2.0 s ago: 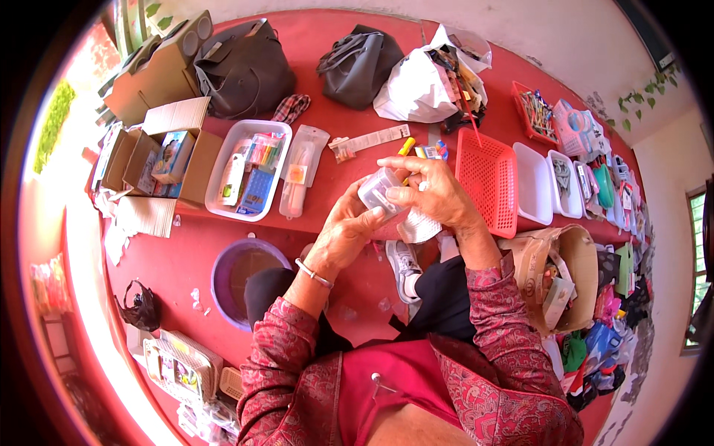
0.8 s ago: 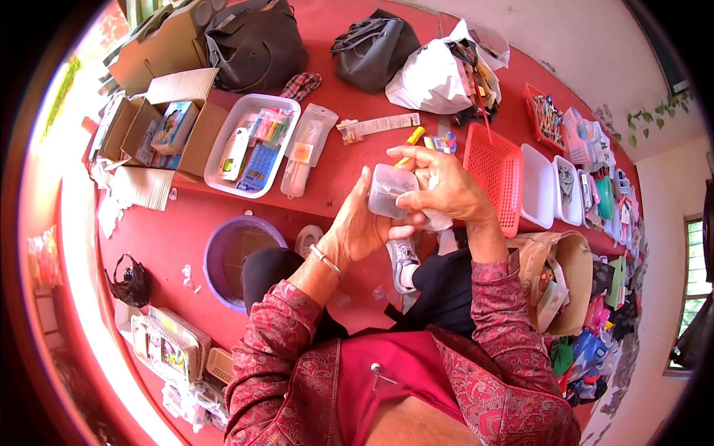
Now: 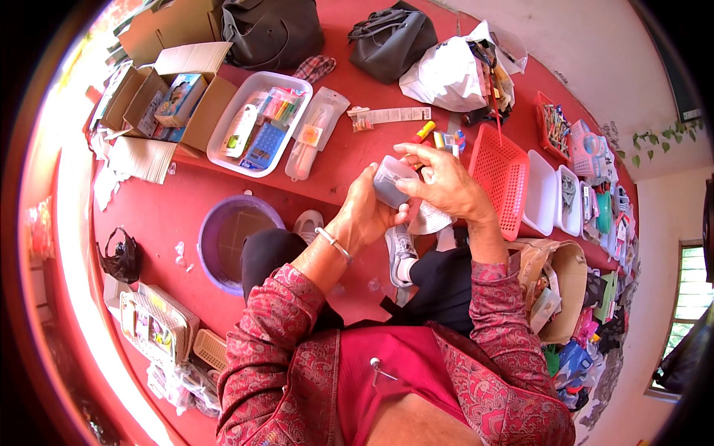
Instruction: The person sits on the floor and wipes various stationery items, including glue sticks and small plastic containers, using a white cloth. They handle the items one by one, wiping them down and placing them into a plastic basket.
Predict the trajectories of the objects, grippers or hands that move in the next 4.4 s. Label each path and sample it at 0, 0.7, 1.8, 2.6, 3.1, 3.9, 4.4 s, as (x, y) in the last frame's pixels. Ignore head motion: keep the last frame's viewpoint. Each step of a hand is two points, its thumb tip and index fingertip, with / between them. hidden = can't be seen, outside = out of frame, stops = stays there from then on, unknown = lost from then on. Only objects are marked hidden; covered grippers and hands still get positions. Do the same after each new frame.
small clear plastic container: (394, 182) (397, 185) (374, 157) (414, 185) (407, 182) (401, 171) (382, 159)
white cloth: (428, 216) (433, 221) (407, 146) (428, 145) (444, 179) (472, 148) (465, 169)
left hand: (375, 164)/(408, 177) (377, 166)/(407, 181) (369, 156)/(393, 159) (400, 167)/(410, 158) (421, 204)/(409, 159) (385, 171)/(404, 153) (368, 163)/(415, 156)
right hand: (403, 184)/(402, 150) (400, 184)/(402, 162) (369, 174)/(375, 170) (436, 100)/(436, 107) (458, 131)/(451, 137) (518, 107)/(507, 114) (512, 122)/(505, 131)

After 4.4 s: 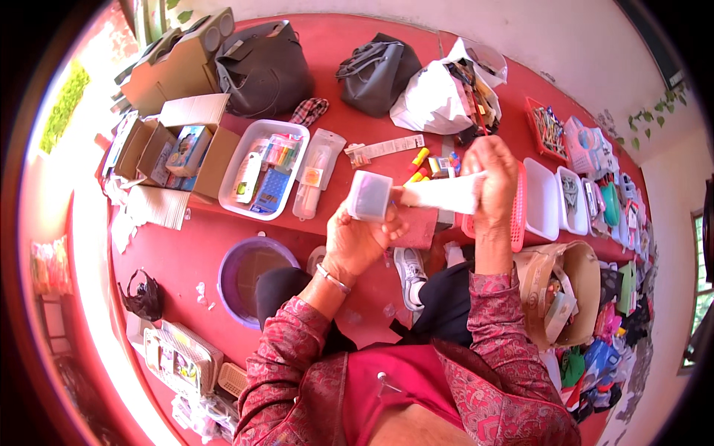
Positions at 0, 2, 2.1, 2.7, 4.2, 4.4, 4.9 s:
small clear plastic container: (369, 195) (387, 186) (395, 178) (325, 287) (405, 309) (409, 286) (270, 248)
white cloth: (444, 194) (383, 201) (366, 187) (352, 273) (439, 294) (428, 231) (396, 260)
left hand: (356, 201)/(400, 188) (336, 180)/(356, 174) (342, 185)/(363, 181) (372, 287)/(314, 256) (410, 304)/(391, 262) (411, 293)/(399, 254) (275, 243)/(259, 229)
right hand: (481, 141)/(477, 151) (396, 135)/(390, 136) (403, 129)/(393, 133) (313, 219)/(317, 222) (430, 243)/(409, 230) (436, 185)/(422, 193) (392, 208)/(380, 217)

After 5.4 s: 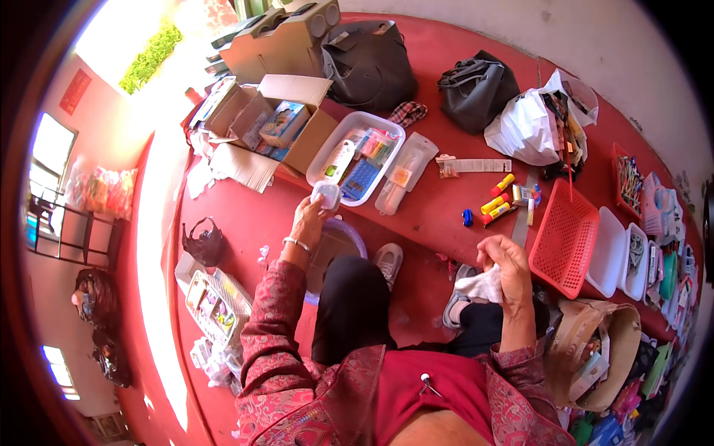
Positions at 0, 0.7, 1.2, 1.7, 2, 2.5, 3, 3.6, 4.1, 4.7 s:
small clear plastic container: (326, 195) (354, 131) stops
white cloth: (482, 285) (485, 271) (482, 270) (494, 255) (458, 242) (539, 227) (503, 228) (470, 221) (500, 219) (497, 207)
small blue stapler: (467, 217) (467, 217) (467, 217) (467, 217) (467, 217) (467, 217) (467, 217) (472, 191) (489, 184) (484, 187)
left hand: (318, 194)/(324, 193) (346, 125)/(335, 119) (361, 141)/(361, 132) (436, 179)/(435, 167) (455, 240)/(457, 250) (477, 272)/(490, 252) (460, 305)/(459, 301) (455, 307)/(454, 302) (464, 227)/(461, 225) (473, 191)/(481, 190)
right hand: (491, 243)/(482, 247) (497, 241)/(490, 247) (492, 243)/(485, 247) (518, 223)/(510, 227) (466, 222)/(466, 224) (558, 217)/(551, 217) (502, 203)/(503, 201) (477, 194)/(472, 197) (498, 182)/(493, 187) (486, 198)/(494, 194)

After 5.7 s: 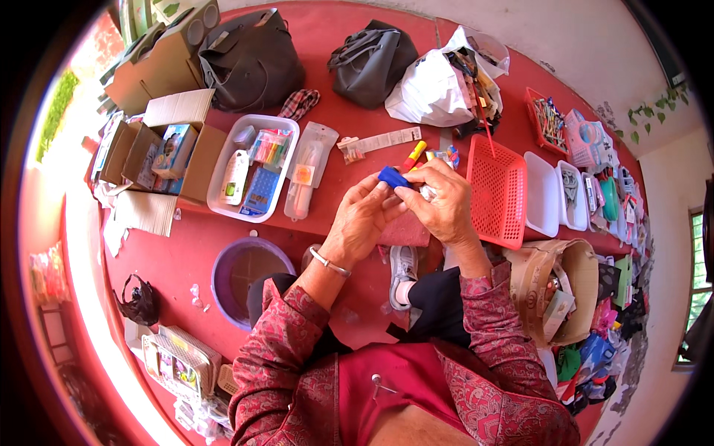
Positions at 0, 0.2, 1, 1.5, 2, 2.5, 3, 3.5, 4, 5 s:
white cloth: (428, 193) (428, 204) (436, 201) (418, 205) (416, 179) (421, 190) (426, 202) (411, 184) (419, 211) (423, 217)
small blue stapler: (394, 178) (392, 182) (389, 182) (386, 176) (409, 198) (386, 180) (382, 178) (386, 188) (378, 181) (403, 185)
left hand: (383, 180)/(397, 173) (383, 181)/(397, 172) (381, 182)/(395, 174) (378, 182)/(386, 165) (398, 205)/(402, 182) (373, 180)/(388, 171) (359, 172)/(380, 174) (370, 183)/(394, 181) (361, 178)/(391, 174) (381, 191)/(406, 195)
right hand: (405, 187)/(410, 178) (425, 170)/(425, 171) (434, 157)/(441, 160) (421, 157)/(430, 157) (415, 149)/(427, 138) (395, 192)/(401, 163) (422, 169)/(427, 156) (422, 154)/(430, 150) (395, 198)/(407, 173) (410, 187)/(405, 166)

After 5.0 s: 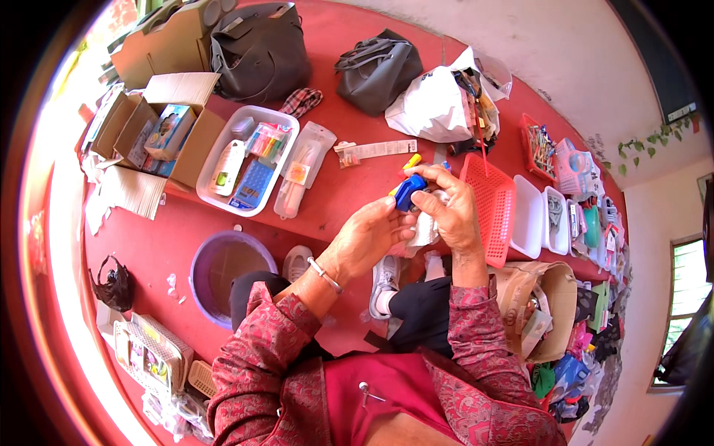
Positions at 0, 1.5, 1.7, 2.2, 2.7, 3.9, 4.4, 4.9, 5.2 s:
white cloth: (424, 225) (415, 231) (423, 229) (417, 236) (429, 238) (287, 202) (323, 216) (356, 228) (406, 200)
small blue stapler: (409, 192) (408, 186) (410, 193) (403, 202) (414, 202) (254, 182) (246, 199) stops
left hand: (383, 196)/(407, 203) (387, 202)/(401, 195) (393, 208)/(403, 200) (393, 213)/(408, 205) (396, 206)/(406, 204) (377, 319)/(374, 299) (388, 309)/(394, 292) (367, 306)/(365, 301) (370, 303)/(368, 301)
right hand: (415, 195)/(411, 174) (417, 185)/(411, 176) (413, 202)/(415, 177) (407, 211)/(407, 186) (424, 207)/(414, 185) (263, 178)/(265, 175) (263, 201)/(261, 199) (342, 204)/(346, 204) (394, 177)/(395, 177)

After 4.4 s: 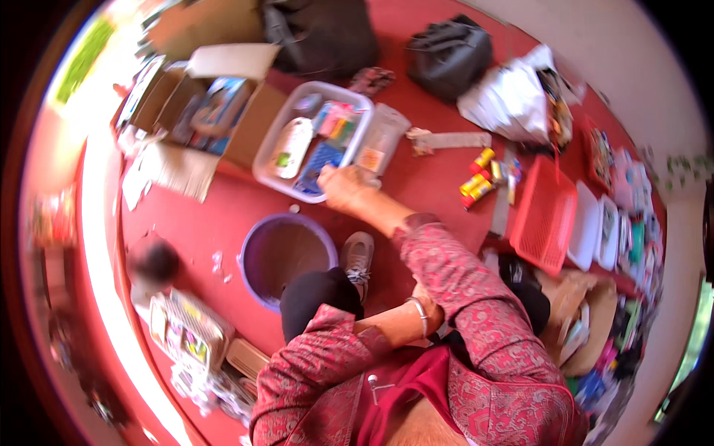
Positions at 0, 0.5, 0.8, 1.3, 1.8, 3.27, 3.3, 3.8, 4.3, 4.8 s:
white cloth: (395, 207) (427, 222) (476, 196) (447, 173) (461, 199) (475, 202) (481, 208) (493, 268) (546, 252) (534, 195)
packaged toothbrush: (452, 140) (452, 140) (452, 140) (467, 142) (453, 156) (478, 158) (479, 158) (498, 175) (511, 205) (514, 231)
left hand: (456, 312)/(462, 295) (433, 306)/(431, 300) (436, 303)/(434, 300) (436, 300)/(433, 296) (440, 302)/(437, 297) (441, 294)/(437, 292) (441, 285)/(438, 284) (485, 182)/(498, 184) (506, 210)/(513, 191) (506, 237)/(510, 219)
right hand: (331, 187)/(328, 183) (415, 195)/(418, 196) (466, 171)/(467, 171) (439, 149)/(440, 143) (460, 173)/(464, 174) (462, 168)/(465, 179) (466, 170)/(468, 182) (477, 235)/(482, 228) (573, 209)/(553, 222) (544, 204)/(547, 193)

